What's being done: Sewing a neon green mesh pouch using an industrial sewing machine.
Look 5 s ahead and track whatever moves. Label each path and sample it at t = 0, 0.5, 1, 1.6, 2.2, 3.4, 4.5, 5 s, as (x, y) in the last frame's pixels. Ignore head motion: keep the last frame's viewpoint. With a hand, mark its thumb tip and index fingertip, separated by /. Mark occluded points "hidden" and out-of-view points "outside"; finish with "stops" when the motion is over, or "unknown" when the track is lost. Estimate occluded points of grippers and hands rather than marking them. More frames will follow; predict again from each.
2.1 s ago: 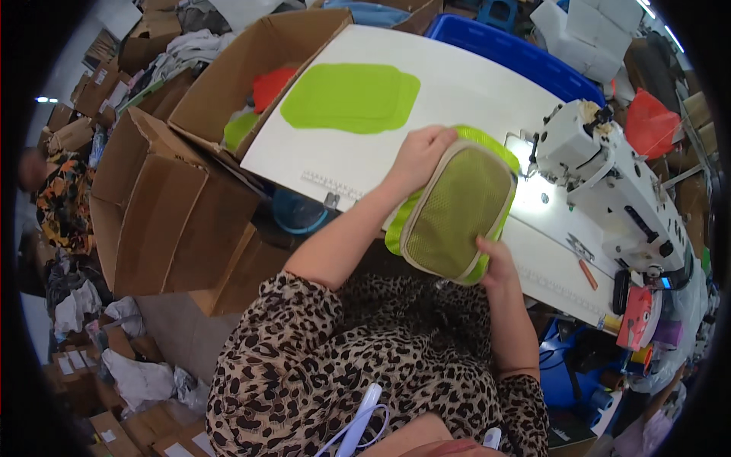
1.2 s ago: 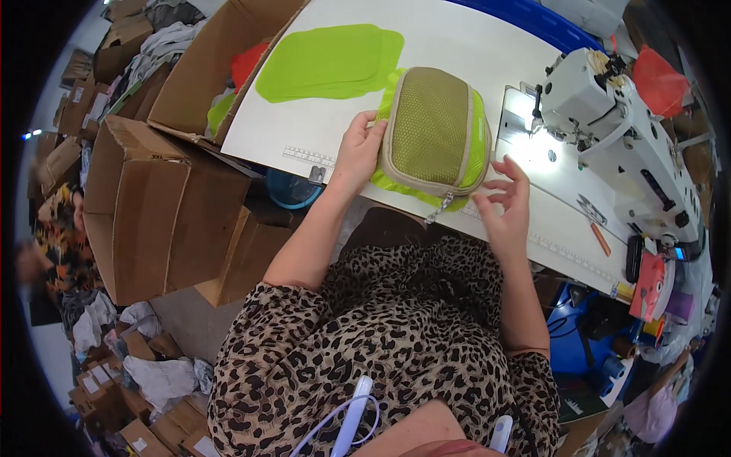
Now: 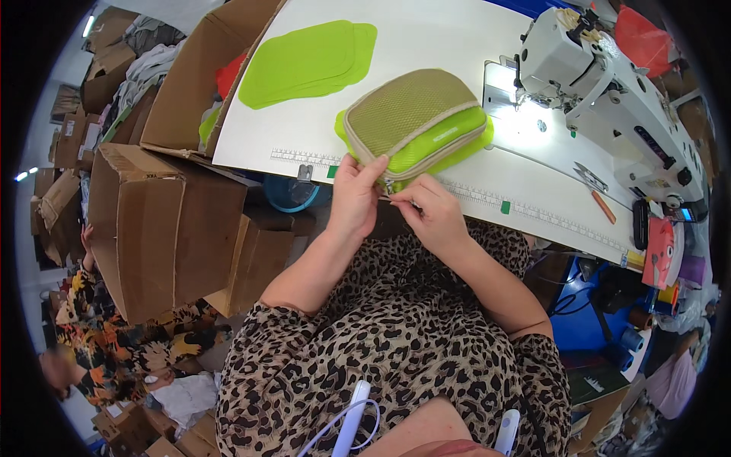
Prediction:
green mesh zipper pouch with neon backing: (413, 123) (399, 115) (425, 154) (435, 166) (446, 169) (463, 171) (458, 175) (450, 174)
left hand: (380, 154)/(375, 144) (378, 137)/(394, 132) (380, 165)/(396, 131) (417, 120)/(431, 96) (409, 132)/(420, 95) (403, 98)/(405, 108) (412, 197)/(429, 147) (385, 236)/(394, 233)
right hand: (399, 204)/(400, 196) (420, 192)/(420, 188) (481, 299)/(499, 249) (531, 455)/outside (519, 155)/(508, 158) (539, 154)/(531, 159) (480, 247)/(503, 188) (494, 233)/(508, 215)

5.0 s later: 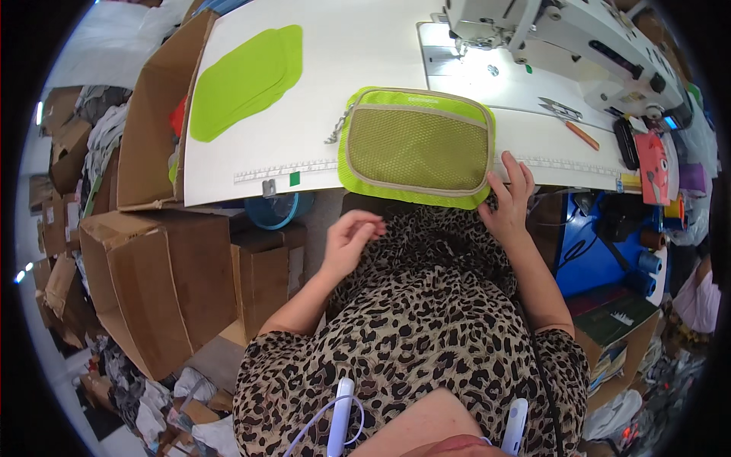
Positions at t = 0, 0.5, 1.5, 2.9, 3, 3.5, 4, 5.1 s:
green mesh zipper pouch with neon backing: (417, 146) (432, 151) (415, 165) hidden hidden hidden hidden hidden
neon green fabric panel: (240, 81) (240, 81) (240, 81) (229, 83) (229, 82) (228, 81) (375, 97) (399, 108)
left hand: (369, 225)/(377, 219) (396, 201)/(410, 196) (371, 212)/(376, 178) (270, 78)/(252, 83) (267, 74)/(250, 81) (263, 74)/(251, 85) (407, 157)/(409, 126) (412, 161)/(418, 137)
right hand: (480, 194)/(486, 172) (499, 184)/(497, 171) (494, 154)/(504, 112) (476, 138)/(471, 126) (475, 139)/(471, 127) (471, 140)/(469, 127) (486, 135)/(482, 125) (589, 354)/(593, 348)

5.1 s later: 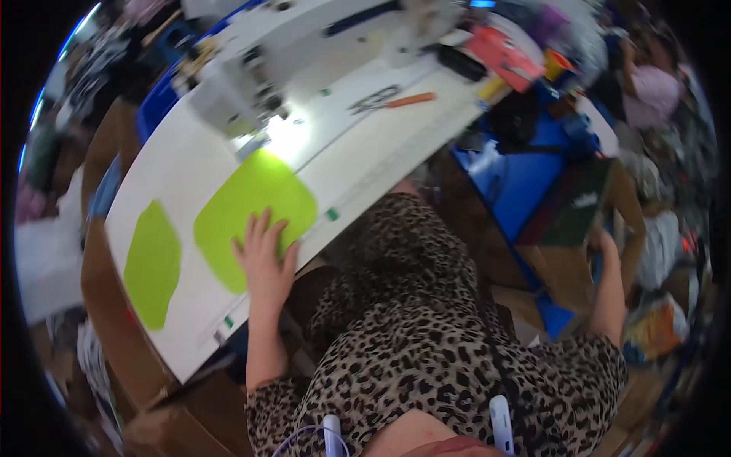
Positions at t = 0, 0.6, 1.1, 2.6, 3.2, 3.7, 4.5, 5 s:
neon green fabric panel: (255, 217) (237, 230) stops
mesh pouch front with beige trim and blue lining: hidden (491, 209) (318, 224) (331, 250) (330, 252) (327, 253) (325, 260) (322, 259)
left hand: (296, 244)/(285, 224) (330, 254)/(301, 193) (260, 257)/(244, 233) (316, 252)/(312, 234) (315, 243)/(310, 239) (317, 252)/(311, 240) (318, 284)/(310, 275) (316, 263)/(309, 254)
right hand: (589, 229)/(588, 222) (650, 168)/(612, 144) (399, 199)/(378, 184) (325, 220)/(335, 220) (326, 226)/(313, 215) (329, 240)/(317, 228) (333, 243)/(323, 232) (331, 247)/(316, 231)

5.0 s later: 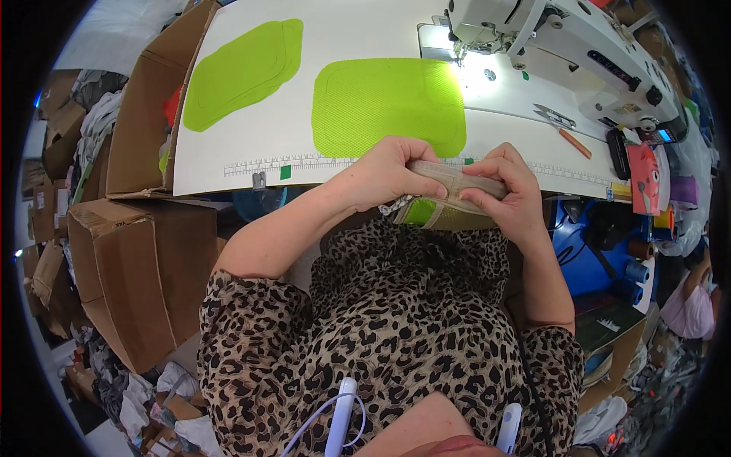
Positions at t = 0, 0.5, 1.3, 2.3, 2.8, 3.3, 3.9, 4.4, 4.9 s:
mesh pouch front with beige trim and blue lining: (449, 198) (445, 207) (438, 217) (437, 220) (434, 221) (385, 194) (370, 120) (363, 128) (356, 133)
left hand: (443, 197)/(440, 184) (436, 200)/(427, 184) (426, 209)/(422, 198) (423, 197)/(422, 199) (425, 188)/(421, 192) (394, 145)/(387, 146) (430, 89)/(421, 80) (428, 93)/(419, 86) (422, 98)/(409, 90)
right hand: (463, 196)/(466, 173) (463, 204)/(468, 195) (453, 215)/(465, 209) (456, 209)/(460, 213) (456, 199)/(460, 205) (434, 166)/(436, 161) (444, 136)/(442, 127) (438, 152)/(436, 141) (432, 155)/(430, 144)

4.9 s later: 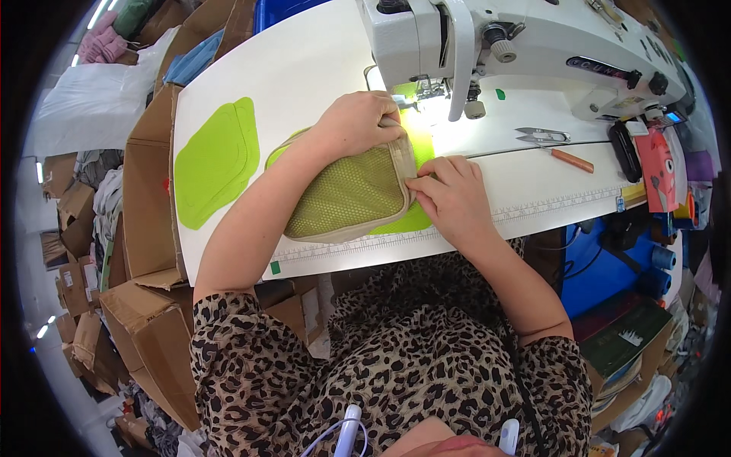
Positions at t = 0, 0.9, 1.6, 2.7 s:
right hand: (416, 194)/(412, 184) (421, 208)/(416, 191) (429, 216)/(418, 194) (435, 208)/(423, 192)

